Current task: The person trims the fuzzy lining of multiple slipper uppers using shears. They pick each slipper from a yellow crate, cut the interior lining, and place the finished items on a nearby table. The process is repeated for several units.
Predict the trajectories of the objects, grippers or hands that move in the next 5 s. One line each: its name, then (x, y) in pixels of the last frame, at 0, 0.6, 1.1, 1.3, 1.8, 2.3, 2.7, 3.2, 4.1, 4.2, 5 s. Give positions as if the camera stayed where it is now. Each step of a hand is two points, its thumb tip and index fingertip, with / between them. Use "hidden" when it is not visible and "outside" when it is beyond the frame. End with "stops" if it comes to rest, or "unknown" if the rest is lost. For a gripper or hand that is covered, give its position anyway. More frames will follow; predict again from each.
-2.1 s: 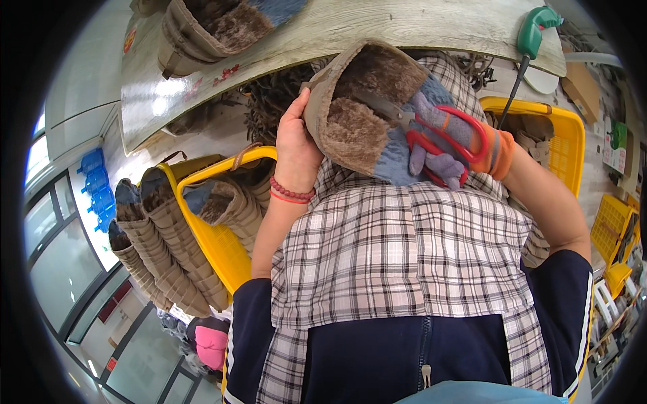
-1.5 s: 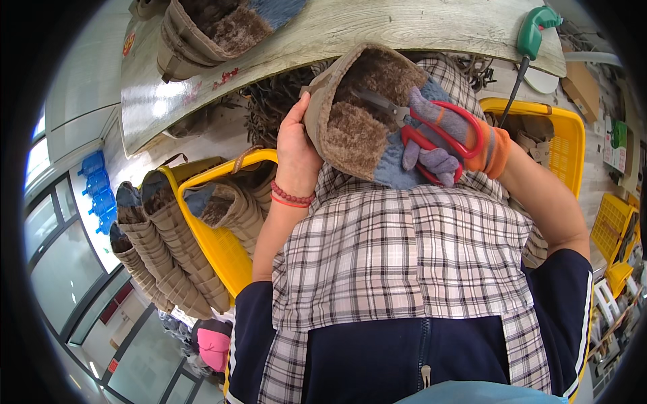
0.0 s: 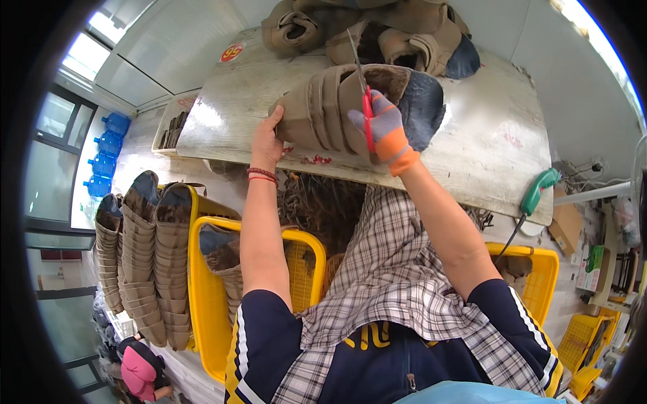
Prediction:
red-handled shears: (366, 96) (406, 140) (499, 151) (504, 149) (516, 192) (439, 252) (419, 256) (422, 263) (503, 292) (498, 305) (478, 309)
nested stack of tan slipper uppers: (315, 113) (291, 121) (271, 111) stops
tan fur-lined slipper upper: (389, 106) (354, 120) (329, 120) stops
tan fur-lined slipper upper: (420, 50) (420, 50) (420, 50) (420, 50) (404, 176) (387, 244) (383, 247) (389, 259) (438, 239) (437, 238) (433, 248)
left hand: (277, 107)/(290, 104) (255, 135)/(260, 123) (398, 84)/(399, 68) (407, 70)/(405, 64) (349, 155)/(367, 157) (339, 234)/(350, 228) (339, 239)/(349, 230) (344, 245)/(352, 240) (440, 271)/(450, 254) (442, 260)/(458, 246) (433, 263)/(440, 258)
right hand: (364, 109)/(369, 93) (396, 133)/(391, 125) (489, 142)/(488, 141) (492, 140)/(489, 140) (504, 193)/(498, 187) (448, 259)/(452, 245) (430, 262)/(432, 247) (437, 273)/(441, 261) (494, 302)/(503, 293) (487, 312)/(496, 302) (478, 322)/(488, 311)

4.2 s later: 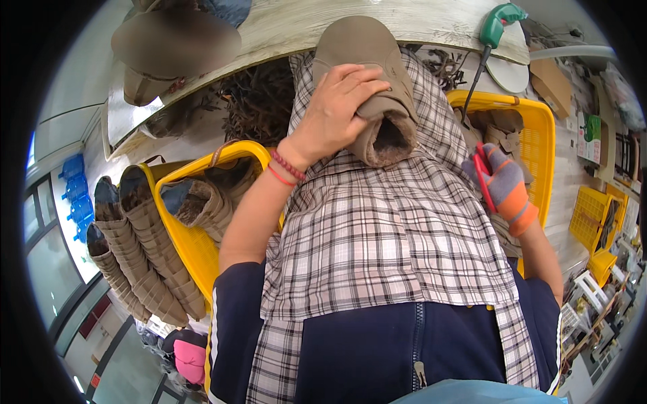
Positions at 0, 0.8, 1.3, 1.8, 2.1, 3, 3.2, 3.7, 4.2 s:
red-handled shears: (477, 157) (450, 164) (439, 150) (435, 142) (451, 136) (373, 105) (385, 104) (399, 66) (400, 62)
tan fur-lined slipper upper: (368, 89) (367, 102) (371, 104) (372, 104) (373, 102) (322, 110) (323, 113) (335, 97) (357, 78)
left hand: (373, 108)/(384, 84) (364, 116)/(373, 108) (371, 97)/(370, 105) (374, 96)/(371, 105) (369, 93)/(370, 100) (261, 110)/(272, 97) (250, 116)/(268, 121) (263, 112)/(283, 95) (284, 100)/(299, 88)
right hand: (465, 167)/(475, 154) (454, 179)/(465, 165) (440, 165)/(457, 157) (436, 159)/(455, 146) (452, 157)/(466, 137) (360, 127)/(367, 109) (367, 124)/(370, 114) (374, 89)/(374, 77) (392, 93)/(416, 65)

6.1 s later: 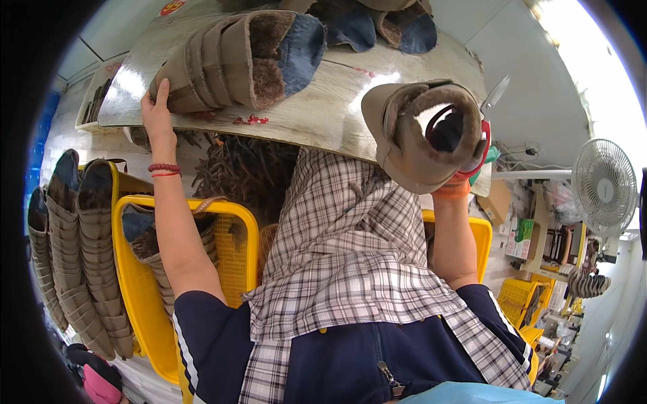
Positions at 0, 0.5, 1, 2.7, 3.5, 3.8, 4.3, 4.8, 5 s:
red-handled shears: (485, 116) (430, 54) (288, 35) (442, 214) (347, 217) (353, 213) (425, 146) (328, 41) (327, 60)
nested stack of tan slipper uppers: (212, 66) (211, 67) (216, 70) (230, 64) (230, 64) (230, 64) (230, 64) (243, 64) (247, 59)
tan fur-lined slipper upper: (278, 57) (281, 57) (258, 69) hidden hidden hidden hidden hidden hidden
tan fur-lined slipper upper: (423, 133) (355, 67) (292, 49) (312, 81) (312, 81) (312, 81) (312, 81) hidden hidden
tan fur-lined slipper upper: hidden outside outside (340, 189) (328, 200) (324, 204) (391, 157) (334, 69) (343, 72)
left hand: (164, 79)/(155, 87) (160, 81)/(167, 79) (163, 71)/(180, 66) (268, 185)/(287, 177) unknown
right hand: (467, 136)/(454, 118) (385, 57)/(381, 49) (257, 48)/(259, 39) (437, 207)/(446, 194) (372, 229)/(368, 224) (372, 231)/(375, 217) (388, 153)/(390, 138) (289, 61)/(297, 44) (302, 69)/(299, 57)

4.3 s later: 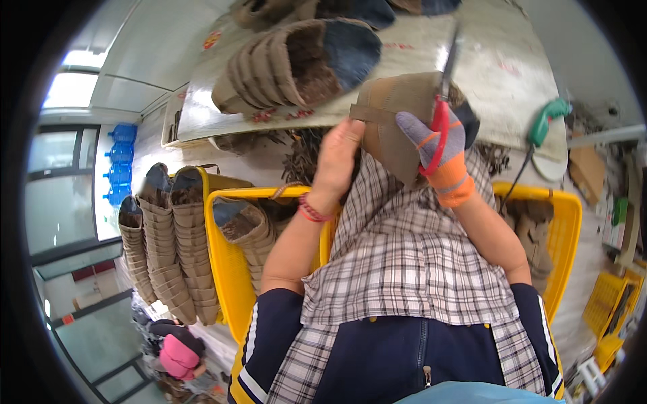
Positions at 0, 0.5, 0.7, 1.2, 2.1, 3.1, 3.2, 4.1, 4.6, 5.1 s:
red-handled shears: (442, 101) (333, 33) (339, 49) (502, 76) (507, 199) (439, 198) (453, 199) (369, 22) (440, 67) (542, 139)
nested stack of tan slipper uppers: (268, 71) (276, 74) (276, 69) (261, 71) (261, 71) (261, 71) (261, 71) (285, 64) (294, 62) (294, 62)
tan fur-lined slipper upper: (409, 119) (347, 54) (355, 54) (350, 72) (350, 72) (350, 72) (350, 72) hidden hidden hidden
tan fur-lined slipper upper: outside outside outside outside (415, 170) (412, 185) (411, 183) (388, 47) (392, 69) (392, 69)
left hand: (361, 124)/(370, 117) (268, 42)/(264, 42) (263, 43)/(255, 42) outside (351, 186)/(366, 179) (350, 190)/(369, 179) (350, 190)/(368, 178) (276, 37)/(268, 30) outside outside
right hand: (399, 116)/(406, 102) (307, 61)/(311, 44) (318, 64)/(317, 54) (491, 73)/(479, 66) (507, 218)/(520, 195) (458, 215)/(466, 196) (460, 217)/(473, 187) (330, 46)/(336, 29) (430, 75)/(406, 68) (535, 157)/(516, 136)

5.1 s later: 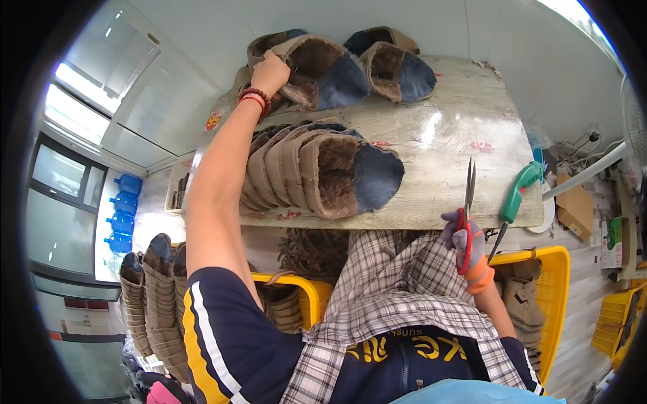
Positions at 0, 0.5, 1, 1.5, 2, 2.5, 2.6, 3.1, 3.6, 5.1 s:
red-handled shears: (466, 214) (445, 254) (411, 283) (402, 277) (422, 255) (417, 249) (419, 250) (397, 242) (417, 251) (407, 173)
tan fur-lined slipper upper: (318, 73) (418, 206) (396, 275) (395, 275) (404, 274) (405, 274) (406, 274) (423, 280) (423, 276) (372, 211)
left hand: (280, 66)/(268, 59) (359, 203)/(354, 168) (364, 282)/(354, 248) (366, 283)/(358, 249) (372, 274)/(364, 250) (375, 274)/(368, 253) (375, 274)/(368, 252) (388, 297)/(382, 258) (365, 292)/(390, 274) (260, 117)/(253, 106)
right hand: (455, 231)/(446, 216) (445, 272)/(457, 260) (418, 293)/(430, 281) (418, 288)/(424, 284) (438, 263)/(443, 247) (434, 252)/(437, 240) (434, 255)/(438, 242) (378, 264)/(386, 258) (398, 267)/(408, 260) (398, 182)/(386, 177)

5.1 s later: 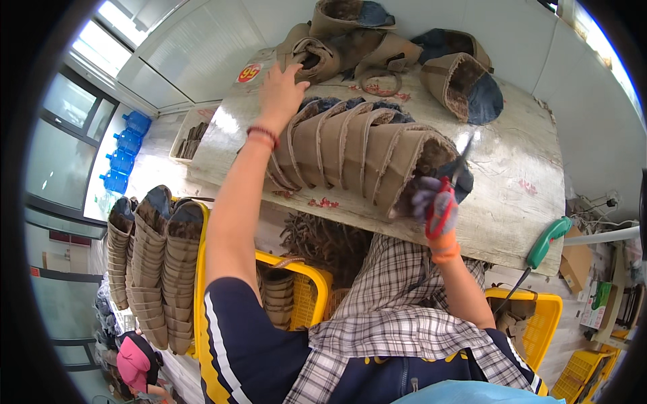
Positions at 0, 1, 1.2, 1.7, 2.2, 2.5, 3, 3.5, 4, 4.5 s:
red-handled shears: (450, 184) (471, 273) (443, 288) (419, 283) (433, 273) (431, 266) (418, 268) (415, 284) (441, 296) (508, 245)
tan fur-lined slipper upper: (309, 58) (398, 253) (402, 278) (393, 280) (396, 278) (399, 271) (395, 279) (391, 282) (392, 286) (462, 242)
left hand: (308, 82)/(302, 69) (315, 239)/(332, 225) (336, 260)/(349, 253) (336, 266)/(348, 259) (338, 260)/(353, 256) (341, 245)/(362, 239) (338, 254)/(353, 249) (338, 256)/(354, 251) (334, 261)/(349, 256) (399, 212)/(401, 214)
right hand: (441, 191)/(427, 181) (477, 288)/(488, 272) (453, 299)/(461, 284) (433, 292)/(438, 280) (439, 284)/(449, 266) (441, 277)/(448, 262) (429, 278)/(435, 262) (422, 295)/(432, 281) (440, 310)/(451, 299) (461, 248)/(476, 227)

